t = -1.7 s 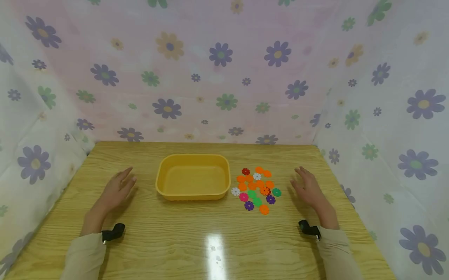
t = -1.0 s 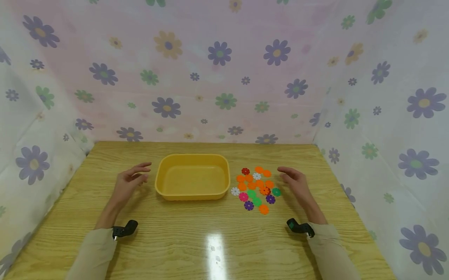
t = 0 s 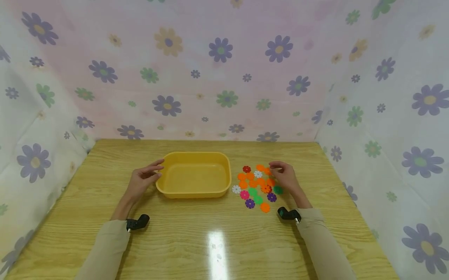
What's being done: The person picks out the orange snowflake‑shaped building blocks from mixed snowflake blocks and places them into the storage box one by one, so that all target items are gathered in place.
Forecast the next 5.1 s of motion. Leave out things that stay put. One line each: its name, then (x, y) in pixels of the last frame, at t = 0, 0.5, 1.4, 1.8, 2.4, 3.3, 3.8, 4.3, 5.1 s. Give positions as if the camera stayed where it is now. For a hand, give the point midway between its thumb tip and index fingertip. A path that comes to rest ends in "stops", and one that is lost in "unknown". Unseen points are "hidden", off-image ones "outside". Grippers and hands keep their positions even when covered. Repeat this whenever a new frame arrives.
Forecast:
orange snowflake block: (267, 171) (267, 170) (268, 170) (272, 169) (267, 171) (261, 164) (244, 167) (217, 176) (195, 180)
right hand: (274, 167) (275, 168) (272, 171) (275, 170) (272, 170) (266, 165) (248, 171) (222, 179) (199, 180)

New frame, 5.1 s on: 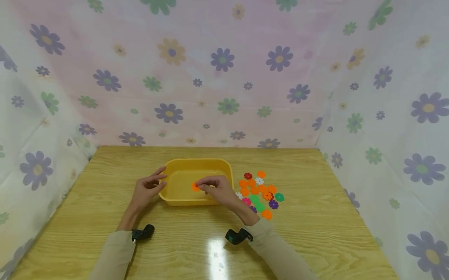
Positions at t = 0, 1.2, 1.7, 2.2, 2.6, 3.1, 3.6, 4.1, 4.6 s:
orange snowflake block: (196, 187) (184, 186) (183, 183) (181, 182) (178, 181) (179, 178) stops
right hand: (201, 186) (188, 186) (186, 183) (184, 181) (182, 180) (182, 178) stops

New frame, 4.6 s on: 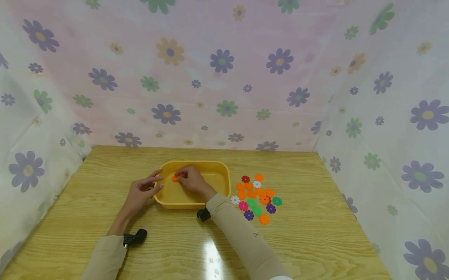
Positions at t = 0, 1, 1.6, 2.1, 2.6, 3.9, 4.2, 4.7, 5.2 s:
right hand: (179, 178) (180, 178) (181, 174) (232, 154) (277, 179) (273, 191) stops

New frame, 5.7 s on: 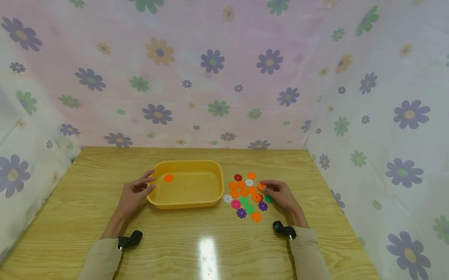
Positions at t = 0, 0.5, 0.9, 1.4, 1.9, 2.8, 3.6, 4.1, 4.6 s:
orange snowflake block: (262, 187) (262, 185) (259, 183) (239, 181) (220, 186) (197, 180) (193, 174) (188, 177) (183, 178)
right hand: (266, 187) (267, 186) (264, 182) (244, 183) (226, 187) (204, 181) (198, 176) (192, 179) (187, 179)

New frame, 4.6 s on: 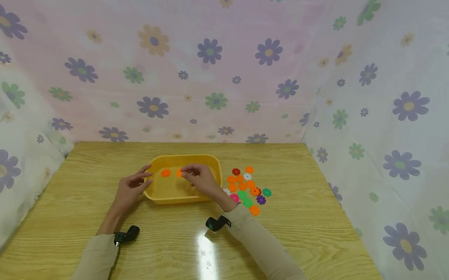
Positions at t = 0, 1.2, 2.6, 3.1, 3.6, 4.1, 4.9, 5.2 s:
right hand: (184, 174) (178, 170) (177, 172) (177, 172) (175, 165) (200, 143) (256, 177) (259, 187)

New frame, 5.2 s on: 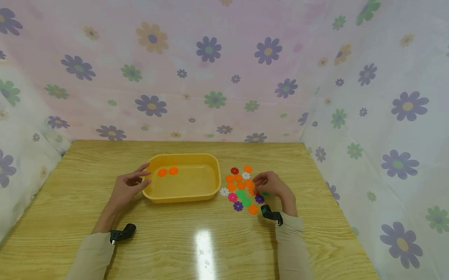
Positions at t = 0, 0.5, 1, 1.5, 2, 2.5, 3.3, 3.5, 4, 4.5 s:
orange snowflake block: (253, 191) (252, 189) (252, 187) (253, 187) (252, 175) (240, 166) (219, 171) (217, 169) (200, 171) (194, 164)
right hand: (258, 186) (258, 188) (259, 187) (260, 187) (258, 174) (246, 168) (223, 175) (221, 174) (204, 174) (199, 166)

